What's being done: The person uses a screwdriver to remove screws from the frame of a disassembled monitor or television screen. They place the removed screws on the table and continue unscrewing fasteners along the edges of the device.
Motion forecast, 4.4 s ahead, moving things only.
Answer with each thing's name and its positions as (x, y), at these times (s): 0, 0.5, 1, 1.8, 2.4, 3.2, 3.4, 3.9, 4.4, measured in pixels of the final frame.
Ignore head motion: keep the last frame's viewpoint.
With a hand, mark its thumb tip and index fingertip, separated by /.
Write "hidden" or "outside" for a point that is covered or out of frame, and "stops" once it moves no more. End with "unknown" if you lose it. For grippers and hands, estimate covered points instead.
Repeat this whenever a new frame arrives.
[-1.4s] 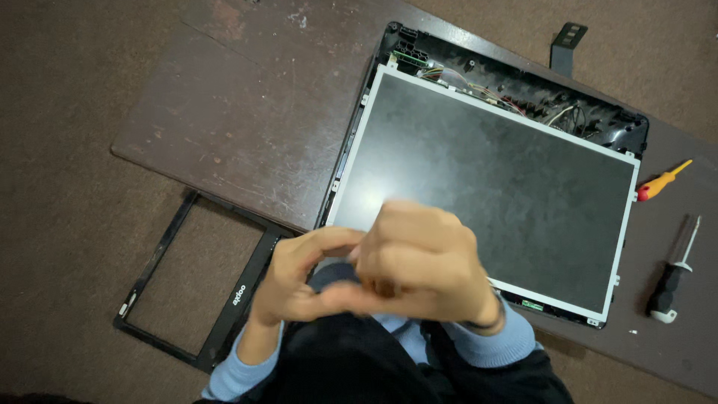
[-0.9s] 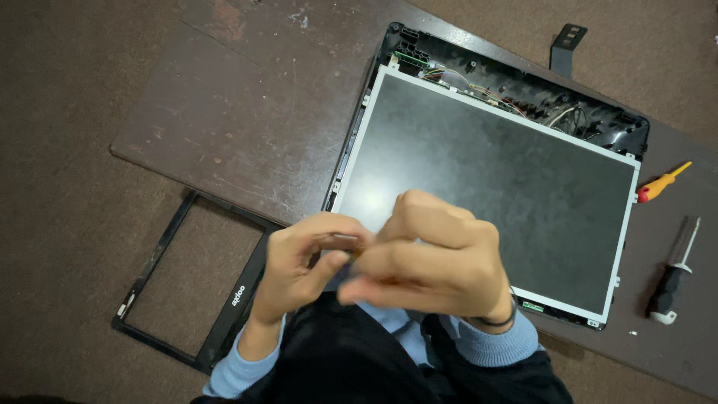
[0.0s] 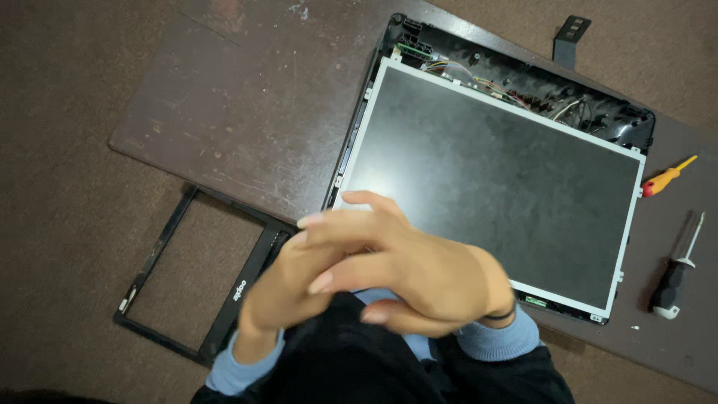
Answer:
amber-handled screwdriver: (384, 256) (397, 261) (389, 286) (371, 252) (401, 242) (387, 232) (394, 231) (350, 267) (383, 275)
left hand: (349, 272)/(371, 250) (391, 278)/(377, 227) (378, 292)/(405, 260) (361, 248)/(370, 247) (369, 249)/(368, 220) (378, 258)/(360, 215) (372, 238)/(370, 223) (321, 239)/(330, 217) (253, 263)/(235, 257)
right hand: (372, 305)/(322, 283) (343, 262)/(391, 249) (365, 314)/(398, 289) (356, 287)/(345, 240) (369, 214)/(415, 246) (355, 213)/(379, 223) (354, 204)/(412, 239) (330, 293)/(327, 261) (347, 258)/(382, 269)

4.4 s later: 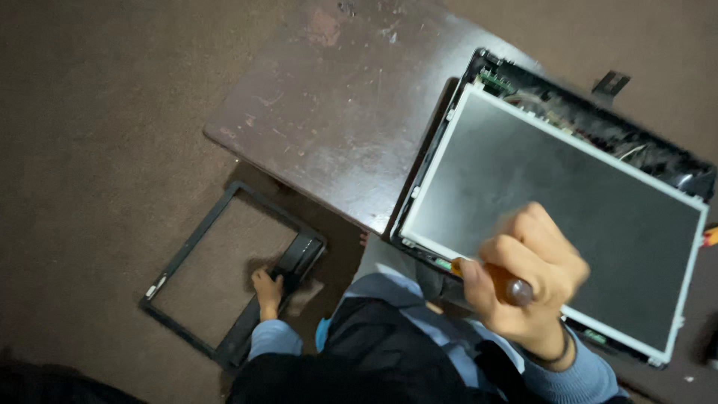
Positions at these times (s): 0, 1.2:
amber-handled screwdriver: (494, 281) (600, 312)
left hand: (281, 268)/(264, 260) (280, 307)/(260, 291)
right hand: (464, 259)/(485, 277) (672, 339)/(644, 332)

